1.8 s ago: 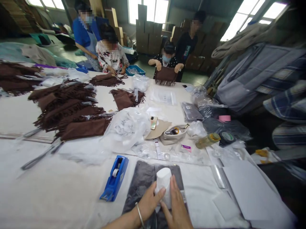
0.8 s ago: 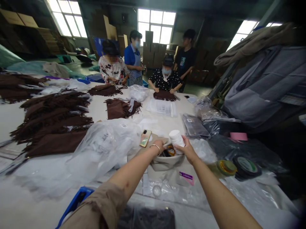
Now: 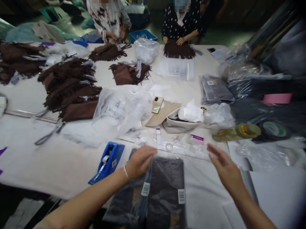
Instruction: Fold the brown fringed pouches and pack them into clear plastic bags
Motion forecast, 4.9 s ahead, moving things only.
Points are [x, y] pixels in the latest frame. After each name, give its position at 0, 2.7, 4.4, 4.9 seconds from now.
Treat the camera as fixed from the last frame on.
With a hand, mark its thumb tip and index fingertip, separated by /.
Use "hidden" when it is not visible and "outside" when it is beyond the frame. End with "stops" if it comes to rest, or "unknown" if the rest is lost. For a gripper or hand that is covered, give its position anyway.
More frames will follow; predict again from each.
brown fringed pouch: hidden hidden outside [44, 180]

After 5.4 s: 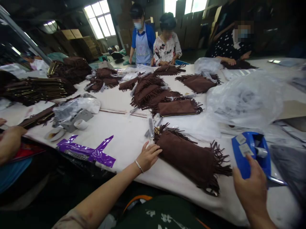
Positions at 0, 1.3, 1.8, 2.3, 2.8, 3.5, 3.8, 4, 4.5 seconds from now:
left hand: [157, 157]/[162, 150] [147, 182]/[147, 179] [171, 177]/[173, 181] [155, 180]/[160, 177] [151, 149]/[165, 150] [176, 166]/[173, 147] [187, 180]/[191, 156] [184, 174]/[195, 157] [180, 168]/[199, 163]

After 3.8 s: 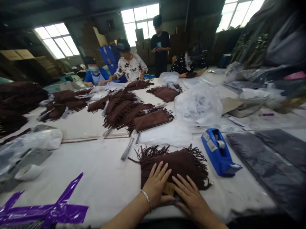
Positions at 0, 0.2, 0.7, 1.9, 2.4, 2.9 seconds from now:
brown fringed pouch: [173, 169] [171, 169] [170, 170] [165, 182] [168, 180] [166, 172]
left hand: [173, 201]/[172, 171] [170, 194]/[175, 171] [165, 188]/[180, 175] [159, 191]/[165, 190] [137, 157]/[144, 166] [152, 143]/[158, 153]
right hand: [179, 198]/[172, 185] [194, 201]/[190, 185] [219, 192]/[199, 191] [194, 171]/[184, 164] [186, 152]/[180, 161] [173, 140]/[166, 149]

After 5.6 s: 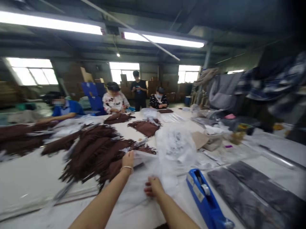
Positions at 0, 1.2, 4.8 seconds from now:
brown fringed pouch: [164, 226] [164, 226] outside
clear plastic bag with barcode: [141, 173] [144, 168] outside
left hand: [138, 151]/[136, 152] [104, 162]/[112, 152] outside
right hand: [148, 175]/[146, 179] [176, 162]/[169, 155] unknown

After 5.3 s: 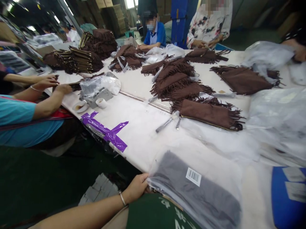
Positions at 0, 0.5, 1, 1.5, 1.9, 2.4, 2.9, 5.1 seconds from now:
brown fringed pouch: [195, 191] [203, 173] [204, 172] [204, 169] [201, 168] [192, 165] stops
clear plastic bag with barcode: [195, 186] [203, 168] [205, 166] [202, 163] [198, 164] [191, 160] [189, 159] [191, 169]
left hand: [154, 179]/[156, 182] [165, 163]/[167, 162] [166, 158]/[168, 164] [160, 170]/[161, 175] [156, 175]/[152, 181] [176, 186]/[182, 176] [187, 185]/[184, 183] [188, 190]/[200, 186]

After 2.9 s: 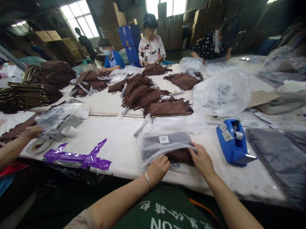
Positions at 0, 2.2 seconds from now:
left hand: [170, 167]/[168, 167] [167, 167]/[174, 159]
right hand: [192, 150]/[193, 143] [183, 183]/[177, 173]

